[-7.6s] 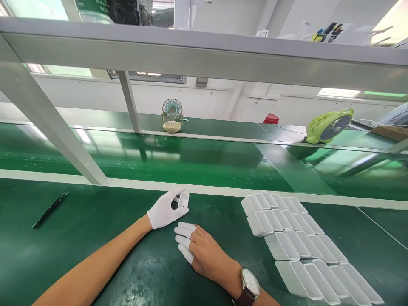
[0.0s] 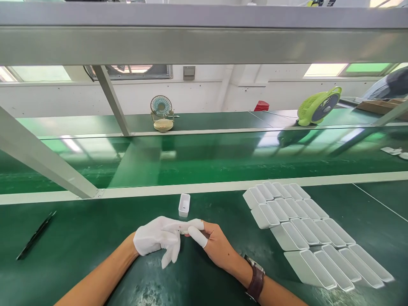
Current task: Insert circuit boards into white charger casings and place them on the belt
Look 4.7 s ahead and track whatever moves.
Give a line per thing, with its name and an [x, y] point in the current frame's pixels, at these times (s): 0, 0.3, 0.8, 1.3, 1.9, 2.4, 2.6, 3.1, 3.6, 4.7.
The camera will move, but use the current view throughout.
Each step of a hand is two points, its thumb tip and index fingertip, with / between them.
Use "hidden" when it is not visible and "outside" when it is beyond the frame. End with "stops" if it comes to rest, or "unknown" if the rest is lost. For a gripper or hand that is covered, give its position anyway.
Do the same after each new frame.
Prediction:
left hand: [178, 238]/[197, 229] [182, 240]/[197, 227] [177, 245]/[176, 255] [175, 253]/[165, 254] [179, 253]/[174, 260] [182, 258]/[181, 263] [178, 265]/[177, 268] [182, 258]/[185, 259] [184, 262]/[188, 264] [186, 255]/[189, 258]
right hand: [187, 230]/[183, 238] [185, 234]/[181, 235] [182, 246]/[174, 248] [178, 263]/[185, 265] [178, 265]/[174, 257] [183, 263]/[176, 259] [182, 262]/[173, 255] [185, 261]/[178, 259] [186, 261]/[178, 258] [186, 261]/[175, 255]

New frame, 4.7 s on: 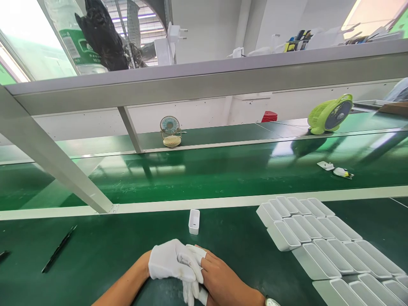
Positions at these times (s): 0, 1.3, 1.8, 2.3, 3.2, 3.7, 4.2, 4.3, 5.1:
white charger casing: [194, 222] [194, 222] [194, 222] [194, 222] [194, 222] [194, 222] [187, 240] [182, 244] [183, 257]
circuit board with white plug cap: [342, 173] [342, 173] [342, 173] [283, 176] [225, 297] outside hidden hidden [158, 271]
right hand: [199, 286]/[187, 278] [189, 287]/[185, 272] [257, 190]/[253, 181] [277, 173]/[278, 170] [238, 278]/[229, 255] [242, 286]/[240, 279] [223, 258]/[210, 223] [212, 255]/[202, 224] [204, 274]/[193, 245]

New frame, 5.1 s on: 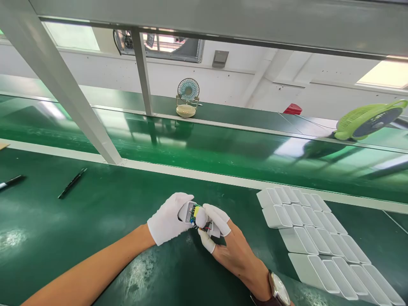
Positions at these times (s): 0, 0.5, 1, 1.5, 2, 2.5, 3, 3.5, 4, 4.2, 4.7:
white charger casing: [187, 212] [188, 215] [187, 215] [194, 219] [188, 214] [192, 206] [192, 209] stops
circuit board with white plug cap: [198, 216] [198, 217] [196, 215] [198, 217] [190, 210] [187, 206] [192, 203] [190, 203] [189, 204] [190, 204] [192, 196]
left hand: [191, 218]/[192, 197] [192, 218]/[193, 200] [192, 217]/[193, 202] [195, 225]/[200, 213] [190, 213]/[194, 206] [182, 208]/[179, 178] [177, 201]/[178, 201] [178, 204]/[175, 206] [179, 202]/[174, 205] [178, 201]/[175, 205] [191, 217]/[187, 192]
right hand: [206, 228]/[204, 205] [204, 227]/[204, 199] [204, 226]/[205, 198] [212, 218]/[205, 201] [201, 225]/[191, 214] [201, 213]/[191, 203] [196, 213]/[193, 200] [197, 215]/[195, 200] [192, 218]/[197, 208] [194, 217]/[195, 203] [200, 208]/[194, 204]

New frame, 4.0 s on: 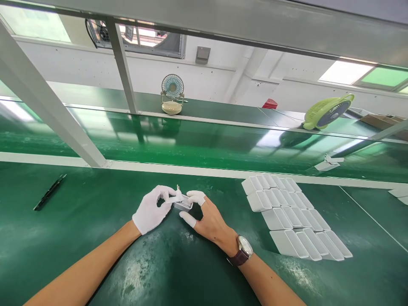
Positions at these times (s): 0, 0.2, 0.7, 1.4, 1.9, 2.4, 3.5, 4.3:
white charger casing: [183, 205] [183, 205] [182, 206] [182, 208] [184, 203] [177, 207] [183, 213] [167, 202]
circuit board with white plug cap: [180, 199] [180, 199] [182, 191] [176, 192] [184, 195] [176, 198] [179, 204] hidden
black tweezers: [50, 192] [50, 192] [50, 192] [50, 192] [50, 192] [50, 192] [183, 216] [200, 210]
left hand: [170, 199]/[165, 202] [169, 198]/[166, 201] [182, 211]/[177, 188] [184, 214]/[181, 199] [165, 192]/[171, 187] [162, 188]/[166, 182] [167, 228]/[166, 215] [162, 185]/[172, 193]
right hand: [184, 212]/[187, 203] [186, 211]/[186, 197] [190, 201]/[184, 198] [188, 201]/[180, 202] [190, 207]/[183, 199] [186, 212]/[178, 201] [186, 243]/[179, 244] [204, 225]/[201, 218]

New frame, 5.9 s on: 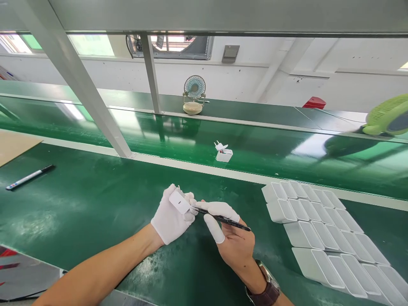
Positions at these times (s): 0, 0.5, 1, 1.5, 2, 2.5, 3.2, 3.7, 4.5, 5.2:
white charger casing: [180, 202] [180, 207] [181, 209] [179, 206] [181, 209] [178, 210] [176, 206] [172, 197] [176, 203] [178, 207]
black tweezers: [222, 219] [210, 227] [215, 230] [211, 226] [209, 226] [205, 233] [209, 234] [224, 203] [205, 225] [203, 227]
left hand: [178, 183]/[186, 195] [182, 188]/[191, 199] [183, 189]/[186, 202] [181, 187]/[186, 198] [183, 191]/[188, 198] [182, 193]/[185, 201] [175, 191]/[184, 198] [170, 181]/[179, 189] [178, 185]/[183, 192] [182, 191]/[186, 196]
right hand: [207, 216]/[206, 209] [198, 225]/[195, 217] [197, 227]/[195, 219] [196, 224]/[192, 216] [195, 223]/[191, 217] [190, 227]/[185, 219] [188, 226]/[182, 219] [214, 201]/[210, 195] [195, 224]/[191, 215] [194, 223]/[188, 215]

